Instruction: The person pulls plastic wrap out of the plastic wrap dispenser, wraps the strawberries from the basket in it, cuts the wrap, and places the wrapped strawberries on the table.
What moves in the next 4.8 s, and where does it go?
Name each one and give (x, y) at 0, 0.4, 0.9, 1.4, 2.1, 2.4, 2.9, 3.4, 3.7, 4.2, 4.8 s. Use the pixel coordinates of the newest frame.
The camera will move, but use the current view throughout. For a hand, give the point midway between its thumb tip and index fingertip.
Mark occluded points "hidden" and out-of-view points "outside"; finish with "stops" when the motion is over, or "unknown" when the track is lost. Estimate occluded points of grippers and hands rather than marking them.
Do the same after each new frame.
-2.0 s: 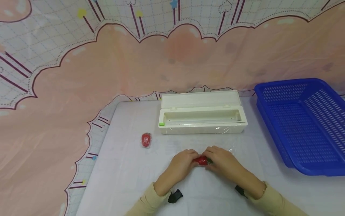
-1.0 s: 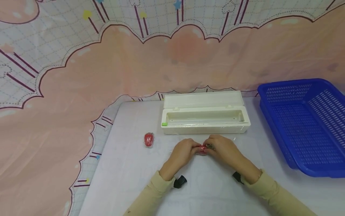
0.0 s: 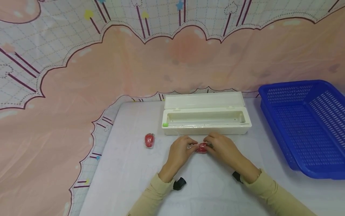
clear plastic wrap sheet: (202, 145) (200, 146) (192, 141) stops
green slide cutter: (165, 125) (165, 125) (165, 125) (165, 125) (166, 125) (166, 125) (165, 125) (165, 125) (166, 124) (177, 124) (202, 124)
left hand: (194, 145) (187, 143) (166, 133) (161, 125) (162, 124) (162, 124) (162, 126) (165, 124) stops
right hand: (201, 146) (197, 145) (185, 142) (171, 137) (166, 128) (165, 127) (162, 126) (161, 126) (162, 125) (175, 126) (199, 126)

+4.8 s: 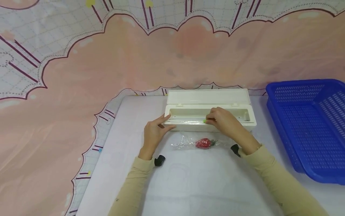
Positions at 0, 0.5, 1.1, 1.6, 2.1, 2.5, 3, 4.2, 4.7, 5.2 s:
clear plastic wrap sheet: (203, 142) (203, 142) (203, 142) (203, 142) (203, 142) (203, 142) (200, 147) (197, 145) (199, 148) (200, 148)
green slide cutter: (205, 121) (228, 122) (244, 122) (250, 122) stops
left hand: (169, 121) (169, 121) (170, 120) (170, 120) (170, 120) (168, 119) (167, 123) (165, 125) (185, 141) (194, 145)
right hand: (202, 123) (224, 123) (240, 123) (249, 122) (248, 121) (240, 119) (216, 132) (199, 144) stops

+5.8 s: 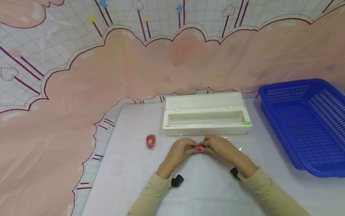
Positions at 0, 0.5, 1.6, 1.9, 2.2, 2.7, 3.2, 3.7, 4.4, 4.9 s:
red strawberry: (199, 148) (200, 148) (201, 149) (201, 148) (201, 147) (201, 148) (201, 149) (196, 143) (198, 135) (203, 136)
clear plastic wrap sheet: (199, 148) (200, 147) (201, 148) (201, 148) (201, 147) (201, 148) (201, 149) (202, 142) (200, 132) (204, 134)
left hand: (196, 149) (196, 149) (194, 147) (196, 149) (196, 147) (196, 148) (195, 148) (190, 144) (191, 137) (196, 138)
right hand: (197, 149) (198, 150) (200, 149) (201, 149) (201, 148) (201, 149) (201, 149) (206, 138) (206, 135) (200, 139)

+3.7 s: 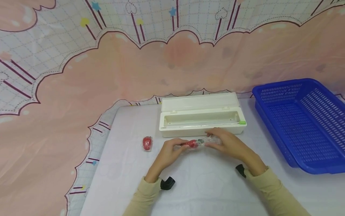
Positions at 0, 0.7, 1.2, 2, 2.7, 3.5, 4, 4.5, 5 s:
red strawberry: (192, 144) (193, 136) (199, 137) (198, 142) (201, 144) (201, 143) (201, 143) (200, 143) (198, 140)
clear plastic wrap sheet: (198, 143) (196, 133) (200, 135) (198, 141) (201, 146) (201, 141) (201, 140) stops
left hand: (186, 145) (187, 138) (192, 139) (195, 141) (200, 147) (198, 145) (196, 145) (198, 146) (196, 143)
right hand: (202, 139) (201, 135) (196, 140) (196, 139) (197, 135) (197, 135) (196, 137) (196, 139) (199, 130)

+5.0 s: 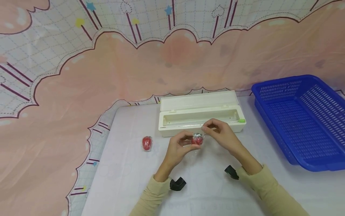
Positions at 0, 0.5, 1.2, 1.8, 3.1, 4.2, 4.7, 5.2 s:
red strawberry: (197, 140) (196, 137) (194, 134) (194, 136) (189, 134) (200, 140) stops
clear plastic wrap sheet: (198, 139) (197, 143) (199, 141) (203, 148) (201, 131) (204, 132) (203, 135) (201, 135)
left hand: (195, 142) (195, 136) (193, 134) (192, 133) (188, 133) (199, 138) (199, 140) (195, 143)
right hand: (198, 130) (195, 133) (194, 137) (194, 140) (203, 133) (197, 135) (196, 133) (196, 132)

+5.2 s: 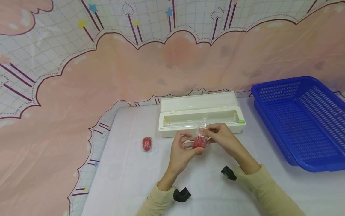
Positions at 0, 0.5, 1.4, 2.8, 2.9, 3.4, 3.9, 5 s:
red strawberry: (200, 142) (199, 142) (196, 139) (198, 139) (198, 139) (196, 138) (192, 138) (195, 140)
clear plastic wrap sheet: (201, 136) (200, 136) (196, 136) (198, 138) (198, 138) (196, 137) (192, 138) (195, 139)
left hand: (195, 143) (194, 140) (193, 135) (195, 140) (195, 140) (191, 137) (188, 135) (187, 132)
right hand: (196, 133) (197, 125) (191, 136) (193, 135) (193, 135) (196, 134) (192, 137) (192, 138)

